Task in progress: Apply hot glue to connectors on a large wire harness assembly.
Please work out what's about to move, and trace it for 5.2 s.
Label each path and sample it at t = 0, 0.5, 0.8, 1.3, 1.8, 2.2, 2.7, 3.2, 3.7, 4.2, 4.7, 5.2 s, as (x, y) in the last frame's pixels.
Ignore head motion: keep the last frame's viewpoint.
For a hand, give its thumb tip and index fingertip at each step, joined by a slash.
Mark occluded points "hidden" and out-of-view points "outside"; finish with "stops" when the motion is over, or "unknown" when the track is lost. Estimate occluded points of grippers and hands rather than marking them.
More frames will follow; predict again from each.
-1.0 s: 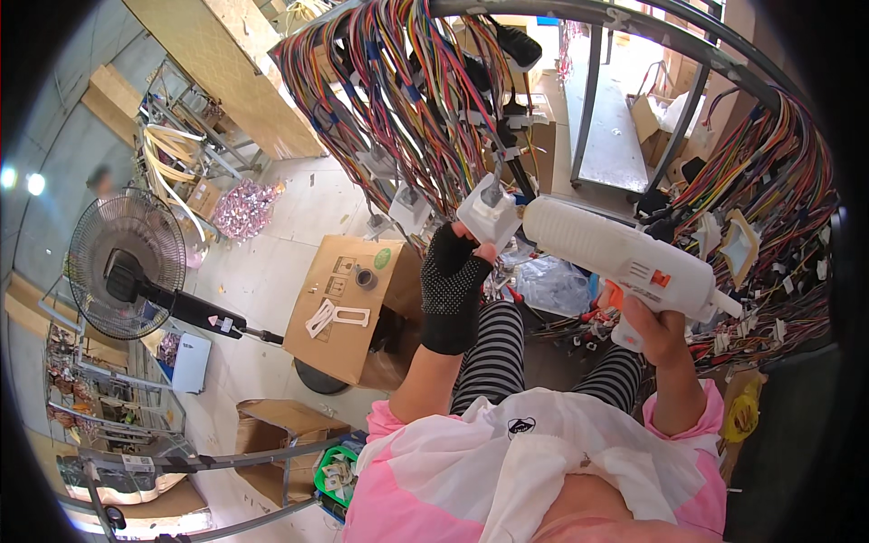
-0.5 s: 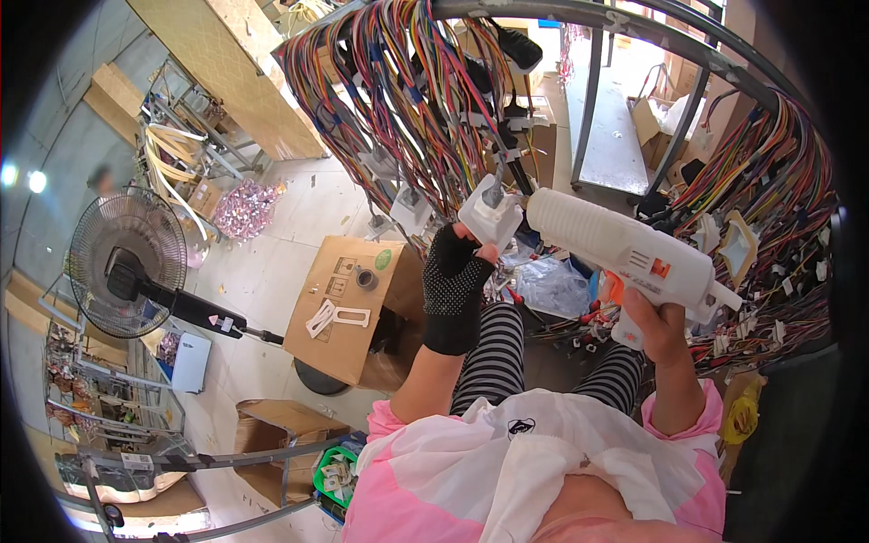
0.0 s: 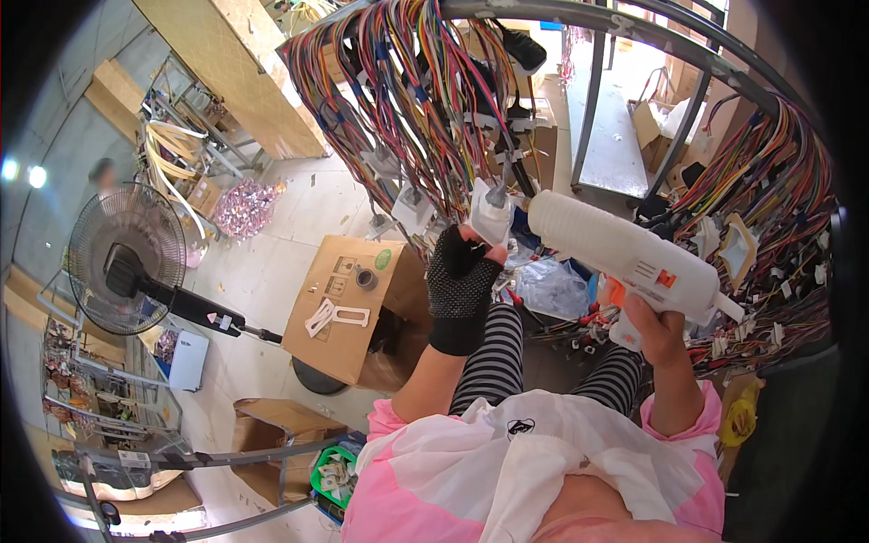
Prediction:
white hot glue gun: (627, 257) (610, 264) (624, 259) (662, 274) (687, 336) (683, 332) (664, 306) (693, 331) (696, 332) (686, 326) (688, 329) (700, 342)
wire harness with white connector: (492, 212) (487, 214) (489, 214) (469, 196) (583, 215) (687, 247) stops
multicolored wire bundle: hidden hidden hidden hidden hidden hidden (459, 120) (697, 175) (663, 165) (642, 217) stops
wire harness with white connector: (413, 209) (413, 209) (413, 209) (413, 209) (413, 209) (413, 209) (413, 209) (413, 209) (413, 209) (413, 209) (410, 211) (437, 211)
left hand: (503, 249)/(483, 228) (509, 247)/(485, 237) (514, 244)/(492, 236) (439, 64)/(406, 57) (699, 62)/(673, 50) (559, 99)/(552, 109) (467, 138)/(453, 119) (731, 111)/(724, 106) (675, 85)/(691, 81) (531, 11)/outside outside unknown
right hand: (630, 296)/(628, 256) (614, 308)/(613, 273) (621, 310)/(623, 265) (664, 312)/(657, 278) (685, 380)/(681, 334) (682, 377)/(671, 335) (662, 353)/(653, 314) (689, 380)/(679, 336) (697, 390)/(672, 354) (689, 376)/(667, 341) (689, 380)/(675, 337) (699, 389)/(680, 350)

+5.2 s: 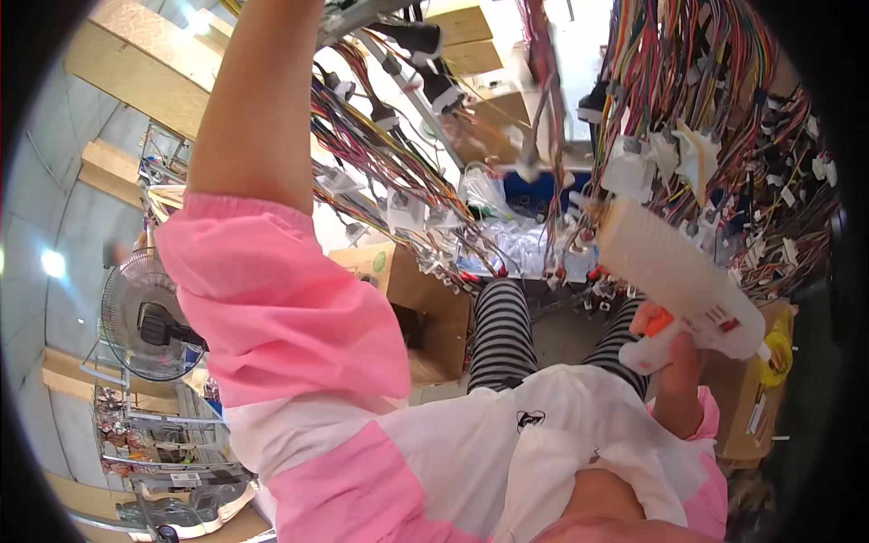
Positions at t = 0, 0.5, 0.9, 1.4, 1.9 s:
white hot glue gun: (679, 278) (711, 296) (717, 319) (686, 322) (604, 284)
right hand: (683, 334)/(661, 292) (708, 359)/(690, 314) (710, 383)/(692, 341) (682, 381)/(679, 326) (611, 333)/(598, 290)

